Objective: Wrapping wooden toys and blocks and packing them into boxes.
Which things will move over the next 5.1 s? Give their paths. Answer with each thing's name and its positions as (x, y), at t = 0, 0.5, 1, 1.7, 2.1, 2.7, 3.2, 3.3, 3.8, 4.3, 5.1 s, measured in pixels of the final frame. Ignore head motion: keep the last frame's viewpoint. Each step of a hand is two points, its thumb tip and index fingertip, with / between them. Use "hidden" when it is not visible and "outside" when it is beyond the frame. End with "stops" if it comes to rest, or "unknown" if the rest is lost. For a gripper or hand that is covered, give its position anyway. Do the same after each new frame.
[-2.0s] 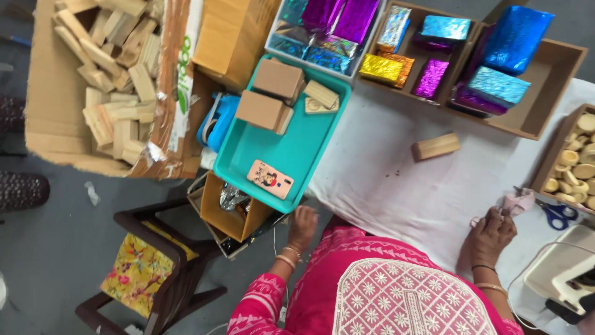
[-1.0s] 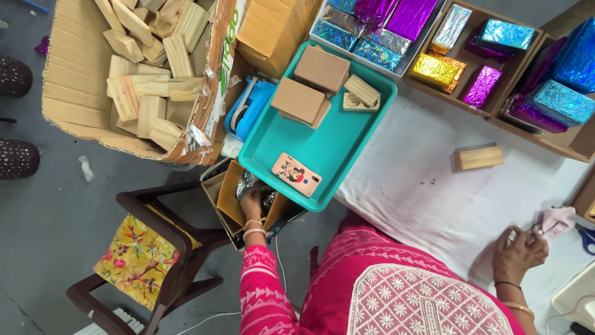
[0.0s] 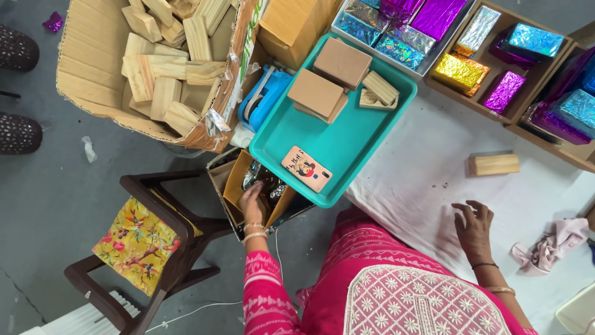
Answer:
copper foil wrapping sheet: hidden (305, 204) (381, 206) (458, 234) (469, 236) (463, 223) (465, 214) (468, 212) (471, 234) (473, 231) (468, 229)
left hand: (261, 186)/(260, 182) (286, 215)/(289, 211) (378, 211)/(377, 185) (435, 226)/(449, 205) (465, 229)/(473, 210) (472, 215)/(496, 203) (459, 199)/(475, 180) (461, 198)/(474, 177) (497, 216)/(497, 205) (479, 193)/(475, 190) (471, 197)/(469, 192)
right hand: (456, 217)/(453, 205) (372, 206)/(369, 183) (403, 204)/(397, 192) (498, 233)/(510, 221) (495, 232)/(505, 219) (490, 229)/(471, 215) (500, 214)/(492, 203) (495, 218)/(491, 200) (470, 219)/(482, 204) (487, 223)/(491, 222) (484, 223)/(485, 222)

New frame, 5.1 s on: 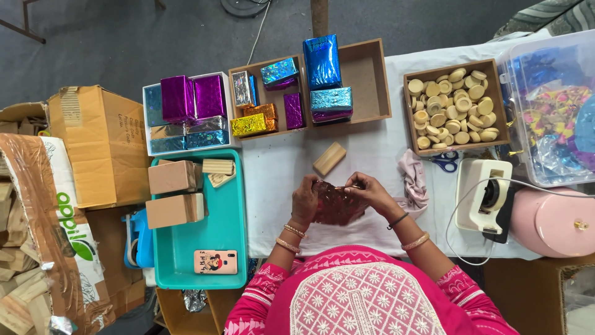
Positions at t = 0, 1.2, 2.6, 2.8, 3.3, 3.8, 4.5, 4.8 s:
copper foil wrapping sheet: (337, 203) (338, 203) (331, 186) (334, 191) (330, 196) (334, 195) (332, 197) (328, 201)
left hand: (319, 182)/(315, 179) (311, 178)/(307, 179) (338, 206)/(342, 190) (332, 218)/(334, 195) (318, 206)/(318, 206) (307, 186)/(304, 188) (333, 216)/(335, 198) (321, 208)/(314, 192)
right hand: (346, 190)/(348, 188) (352, 184)/(354, 182) (355, 166)/(357, 164) (359, 166)/(361, 164) (348, 204)/(346, 191) (360, 171)/(359, 169) (339, 153)/(337, 145) (332, 168)/(330, 156)

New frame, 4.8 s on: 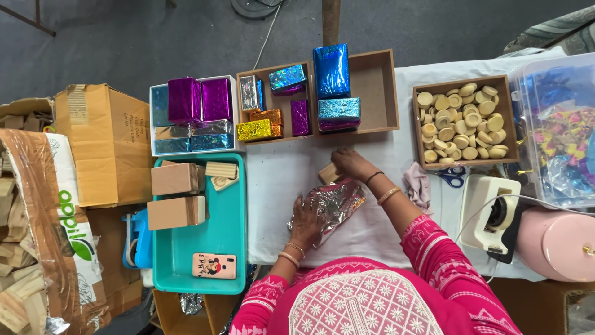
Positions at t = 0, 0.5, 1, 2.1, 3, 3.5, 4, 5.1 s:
copper foil wrapping sheet: (331, 207) (330, 198) (341, 185) (341, 182) (344, 186) (344, 193) (347, 193) (340, 195)
rectangular wooden block: (331, 171) (369, 162) (341, 160) (339, 182) (339, 183) hidden hidden hidden
left hand: (324, 214)/(317, 197) (328, 197)/(325, 183) (343, 189)/(323, 168) (323, 189)/(319, 166) (322, 180)/(327, 174) (321, 197)/(324, 194) (340, 196)/(340, 178) (327, 199)/(328, 180)
right hand: (337, 174)/(335, 162) (366, 168)/(376, 159) (340, 170)/(351, 156) (347, 193)/(344, 171) (357, 172)/(369, 146) (364, 193)/(363, 189) (366, 195)/(366, 189) (346, 196)/(341, 180)

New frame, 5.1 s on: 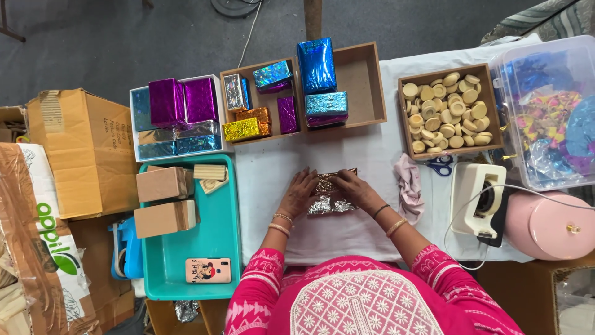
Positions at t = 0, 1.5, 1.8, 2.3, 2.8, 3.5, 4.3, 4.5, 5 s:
copper foil wrapping sheet: (330, 193) (330, 181) (327, 179) (321, 180) (319, 179) (328, 179) stops
left hand: (318, 197)/(317, 178) (319, 193)/(324, 184) (321, 210)/(321, 186) (309, 178)/(305, 179) (326, 194)/(330, 187) (322, 191)/(327, 174) stops
right hand: (336, 193)/(331, 178) (341, 187)/(339, 181) (338, 181)/(340, 177) (334, 180)/(341, 175) (334, 176)/(339, 170) (347, 171)/(350, 166) (340, 176)/(339, 169) (340, 174)/(339, 167) (381, 201)/(381, 195)

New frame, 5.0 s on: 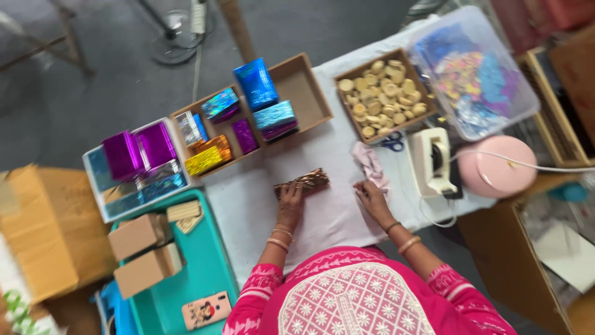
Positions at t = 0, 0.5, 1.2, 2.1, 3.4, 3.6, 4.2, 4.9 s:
right hand: (356, 192)/(355, 187) (392, 213)/(391, 200) (445, 182)/(448, 181) (451, 187)/(454, 185) (447, 192)/(447, 192) (448, 193)/(449, 193) (396, 202)/(397, 203) (301, 181)/(305, 177)

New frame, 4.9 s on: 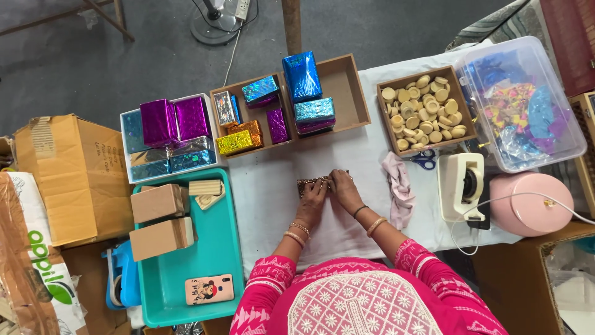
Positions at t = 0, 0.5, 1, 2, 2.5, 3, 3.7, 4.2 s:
left hand: (320, 198)/(325, 182) (320, 198)/(325, 181) (321, 197)/(325, 179) (326, 190)/(325, 184) (323, 181)/(321, 176) (322, 200)/(325, 193) stops
right hand: (328, 180)/(333, 177) (329, 178)/(336, 169) (332, 183)/(339, 173) (339, 189)/(342, 179) (327, 177)/(326, 174) (332, 181)/(332, 179) (334, 198)/(324, 192) (334, 201)/(329, 191)

